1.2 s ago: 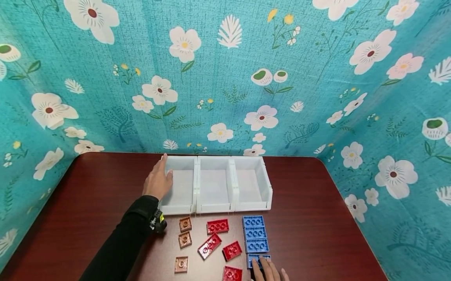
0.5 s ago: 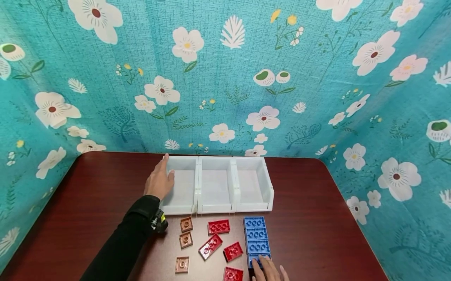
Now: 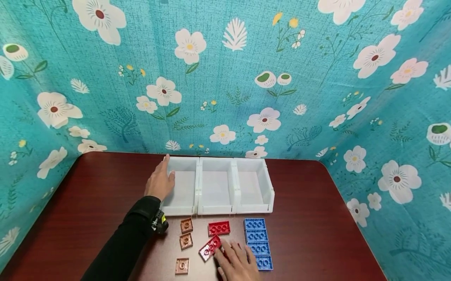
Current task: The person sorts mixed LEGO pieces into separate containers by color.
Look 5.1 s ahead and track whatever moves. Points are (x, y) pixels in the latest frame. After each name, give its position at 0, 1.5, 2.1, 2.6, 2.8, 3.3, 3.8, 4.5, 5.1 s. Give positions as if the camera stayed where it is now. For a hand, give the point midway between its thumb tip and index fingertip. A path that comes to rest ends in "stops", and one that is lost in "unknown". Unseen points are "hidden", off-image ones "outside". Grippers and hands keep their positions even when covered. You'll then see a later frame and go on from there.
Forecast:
red 2x4 LEGO brick: (211, 248) (219, 236) stops
red 2x3 LEGO brick: hidden hidden (229, 255) (228, 249) (227, 248) (235, 244) (235, 243) (236, 227) (235, 224)
right hand: (216, 259) (210, 247) (230, 250) (216, 269) (220, 260) (231, 258) (232, 252) (235, 234) (236, 234)

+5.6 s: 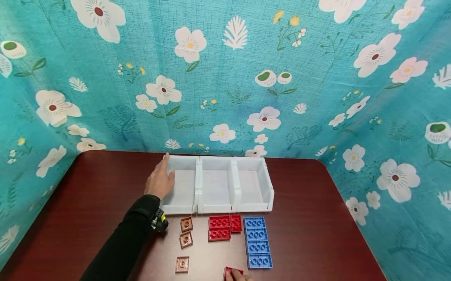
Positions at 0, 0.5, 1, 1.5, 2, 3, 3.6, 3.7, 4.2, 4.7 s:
red 2x3 LEGO brick: (234, 270) (236, 266) (238, 256) (239, 243) stops
brown 2x2 LEGO brick: (186, 224) (186, 224) (186, 224) (186, 224) (186, 224) (186, 224) (194, 221) stops

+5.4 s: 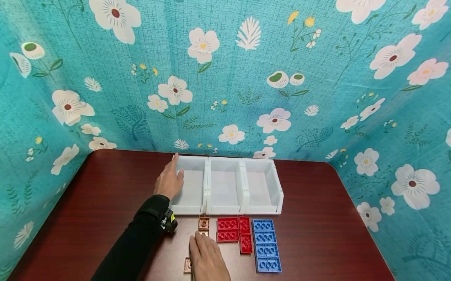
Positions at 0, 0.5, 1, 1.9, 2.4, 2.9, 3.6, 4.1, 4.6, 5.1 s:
brown 2x2 LEGO brick: (190, 265) (192, 262) (202, 251) stops
right hand: (184, 258) (183, 276) (192, 271) (217, 248) (259, 227) (252, 225) (243, 232) (236, 230) (233, 233) (257, 208)

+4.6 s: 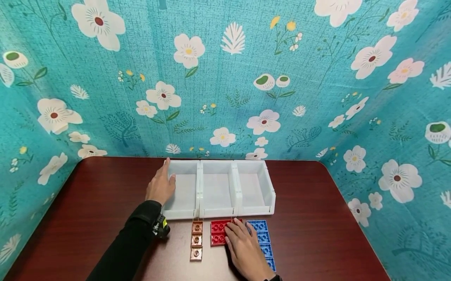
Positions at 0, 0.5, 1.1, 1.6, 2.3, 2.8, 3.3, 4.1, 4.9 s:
left hand: (169, 167) (169, 167) (172, 168) (177, 178) (182, 222) (181, 219) (180, 194) (184, 167) (187, 196)
right hand: (225, 235) (248, 209) (261, 206) (261, 213) (262, 228) (261, 228) (259, 223) (255, 224) (256, 224)

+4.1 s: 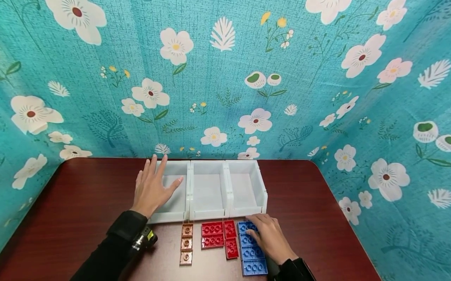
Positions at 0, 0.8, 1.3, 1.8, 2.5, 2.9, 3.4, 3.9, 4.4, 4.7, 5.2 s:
left hand: (173, 168) (176, 199) (168, 168) stops
right hand: (247, 226) (248, 226) (246, 226) (246, 225) (246, 228) (249, 228) (249, 231) (248, 231) (247, 235) (250, 233) (248, 241)

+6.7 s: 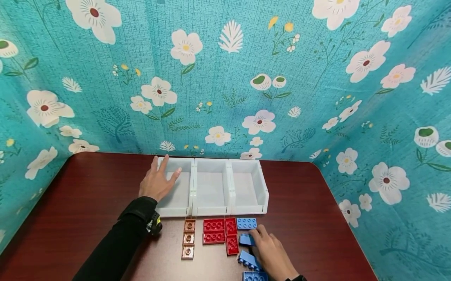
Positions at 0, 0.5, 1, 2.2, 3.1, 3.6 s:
blue 2x4 LEGO brick: (249, 261) (249, 261) (249, 261) (249, 261) (251, 256) (251, 252)
right hand: (251, 242) (253, 244) (248, 242) (247, 240) (250, 260) (250, 251)

